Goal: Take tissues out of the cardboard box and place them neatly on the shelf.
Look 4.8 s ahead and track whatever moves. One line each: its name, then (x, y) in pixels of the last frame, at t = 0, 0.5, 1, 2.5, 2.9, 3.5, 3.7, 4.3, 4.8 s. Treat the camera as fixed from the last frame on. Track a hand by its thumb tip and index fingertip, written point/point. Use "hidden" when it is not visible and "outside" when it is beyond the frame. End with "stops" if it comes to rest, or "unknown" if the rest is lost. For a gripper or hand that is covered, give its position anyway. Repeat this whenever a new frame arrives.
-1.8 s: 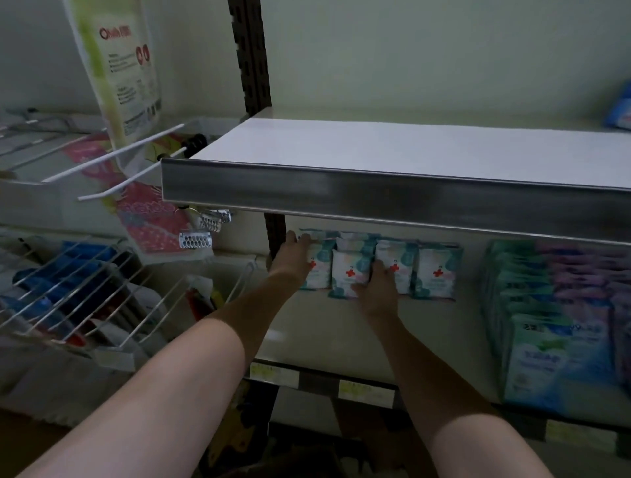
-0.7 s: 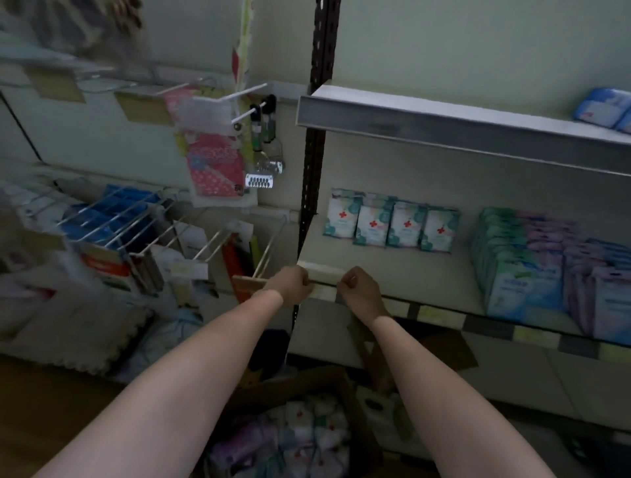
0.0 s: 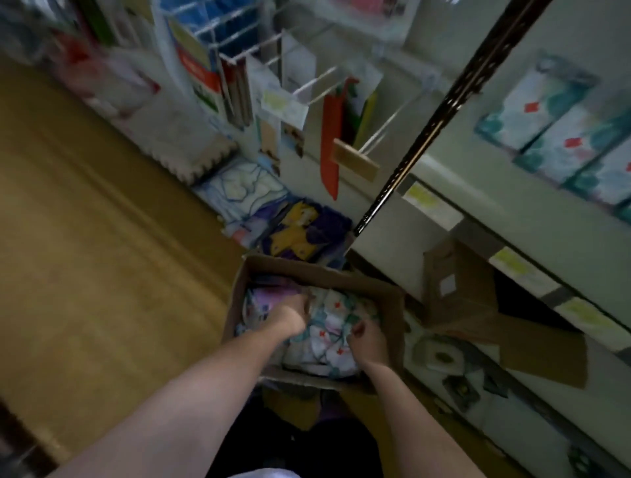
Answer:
white and teal tissue pack with red cross: hidden (329, 305) (326, 310) (301, 291) (315, 266) (420, 208) (452, 195) (484, 164) (498, 136)
white and teal tissue pack with red cross: hidden (352, 337) (354, 326) (344, 311) (366, 286) (486, 238) (527, 236) (533, 199) (568, 170)
left hand: (309, 309)/(309, 309) (320, 323)/(312, 318) (330, 323)/(316, 312) (302, 297)/(310, 283) (316, 272)/(323, 255) (434, 212)/(434, 191) (467, 193)/(464, 177) (479, 171)/(482, 147) (493, 141)/(493, 116)
right hand: (352, 335)/(353, 333) (348, 341)/(355, 343) (351, 334)/(349, 339) (357, 317)/(356, 310) (369, 302)/(369, 281) (490, 241)/(507, 230) (532, 235)/(557, 225) (534, 202)/(563, 191) (579, 178)/(611, 161)

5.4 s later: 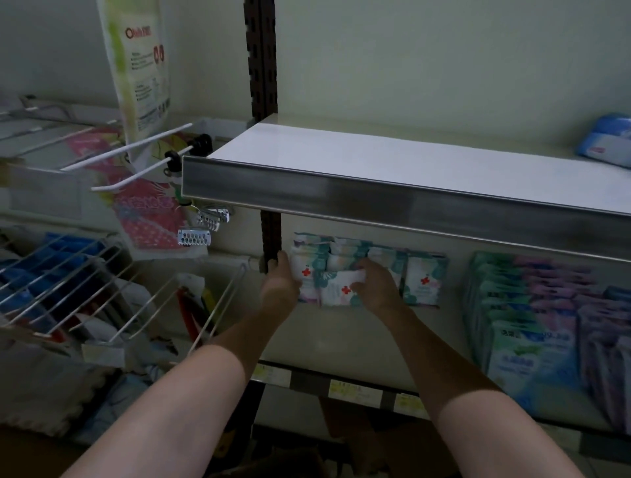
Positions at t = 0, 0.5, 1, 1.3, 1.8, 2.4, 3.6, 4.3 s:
white and teal tissue pack with red cross: (343, 289) (344, 272) (337, 283) (334, 283) (340, 280) stops
left hand: (296, 282)/(282, 256) (304, 288)/(302, 278) (301, 296)/(298, 283) (295, 298)/(293, 289) (270, 384)/(268, 390) outside outside outside
right hand: (354, 284)/(353, 272) (343, 255)/(339, 244) (342, 279)/(335, 248) (342, 278)/(339, 252) (290, 344)/(291, 348) outside outside outside

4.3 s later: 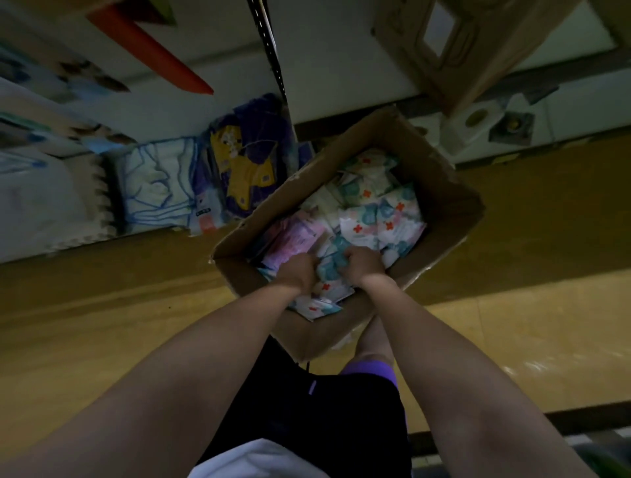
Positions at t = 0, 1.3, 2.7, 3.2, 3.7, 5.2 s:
white and teal tissue pack with red cross: (325, 281) (284, 196) outside outside outside hidden
white and teal tissue pack with red cross: (343, 258) (383, 178) hidden outside hidden hidden
left hand: (317, 276)/(318, 268) (270, 193)/(294, 153) unknown
right hand: (340, 264)/(340, 259) (395, 180)/(418, 145) unknown

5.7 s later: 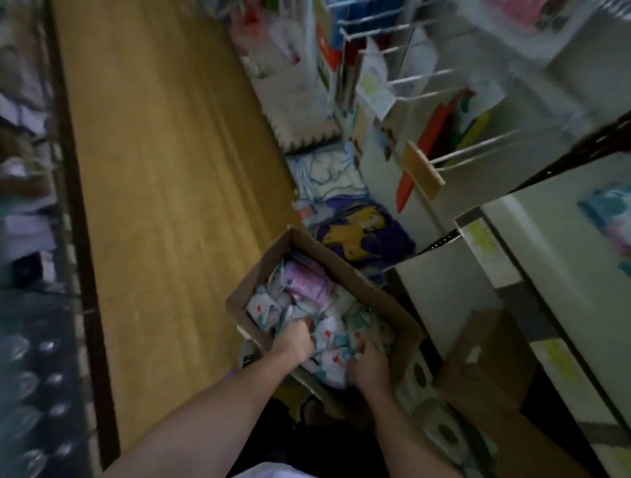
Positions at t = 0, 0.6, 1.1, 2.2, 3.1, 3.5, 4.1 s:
white and teal tissue pack with red cross: hidden (331, 334) (330, 334) (302, 330) (320, 309) (355, 264) (535, 247)
white and teal tissue pack with red cross: hidden (339, 362) (336, 365) (339, 331) (354, 326) (398, 306) (613, 334)
left hand: (312, 337)/(311, 334) (331, 354)/(325, 349) (328, 357)/(321, 359) (294, 330)/(289, 318) (312, 312)/(316, 292) (361, 267)/(368, 248) (505, 252)/(545, 237)
right hand: (353, 358)/(361, 341) (348, 371)/(352, 363) (341, 370)/(342, 365) (334, 341)/(349, 342) (355, 330)/(360, 322) (410, 311)/(416, 300) (583, 341)/(617, 328)

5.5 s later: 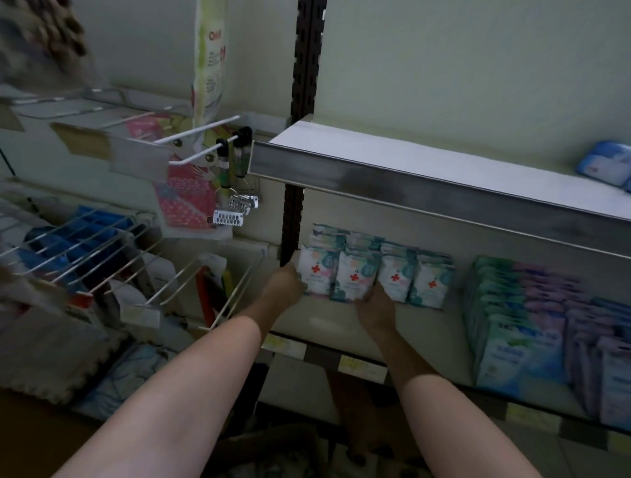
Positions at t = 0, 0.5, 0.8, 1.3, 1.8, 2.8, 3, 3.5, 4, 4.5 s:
white and teal tissue pack with red cross: hidden hidden hidden hidden outside outside outside outside (232, 416) (281, 384)
white and teal tissue pack with red cross: hidden hidden hidden hidden outside outside outside outside (288, 441) (333, 404)
left hand: (301, 281)/(294, 275) (290, 355)/(283, 365) (250, 430)/(248, 435) outside outside outside outside outside/(209, 477) (230, 401)/(226, 379) (273, 351)/(276, 356)
right hand: (358, 299)/(364, 298) (321, 363)/(322, 367) (293, 446)/(293, 450) outside outside outside outside outside/(273, 471) (293, 419)/(307, 395) (335, 379)/(347, 369)

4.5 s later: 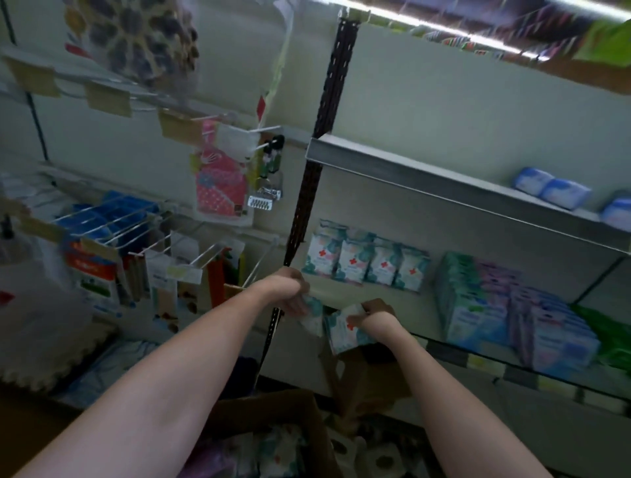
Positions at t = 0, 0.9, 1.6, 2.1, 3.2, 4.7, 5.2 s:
white and teal tissue pack with red cross: (310, 315) (345, 282) (370, 275) (373, 276) (390, 270) stops
white and teal tissue pack with red cross: (348, 328) (404, 288) (420, 271) (422, 268) (415, 272) hidden hidden
white and teal tissue pack with red cross: hidden hidden hidden hidden hidden outside (239, 433)
white and teal tissue pack with red cross: hidden hidden hidden hidden hidden outside (273, 422)
left hand: (305, 291)/(305, 297) (364, 269)/(357, 258) (384, 255)/(383, 245) (382, 253)/(383, 246) (241, 423)/(239, 413) outside (240, 414)/(234, 411)
right hand: (347, 317)/(354, 314) (405, 285)/(413, 272) (420, 268)/(414, 253) (416, 266)/(415, 250) (281, 426)/(282, 423) outside (270, 420)/(270, 405)

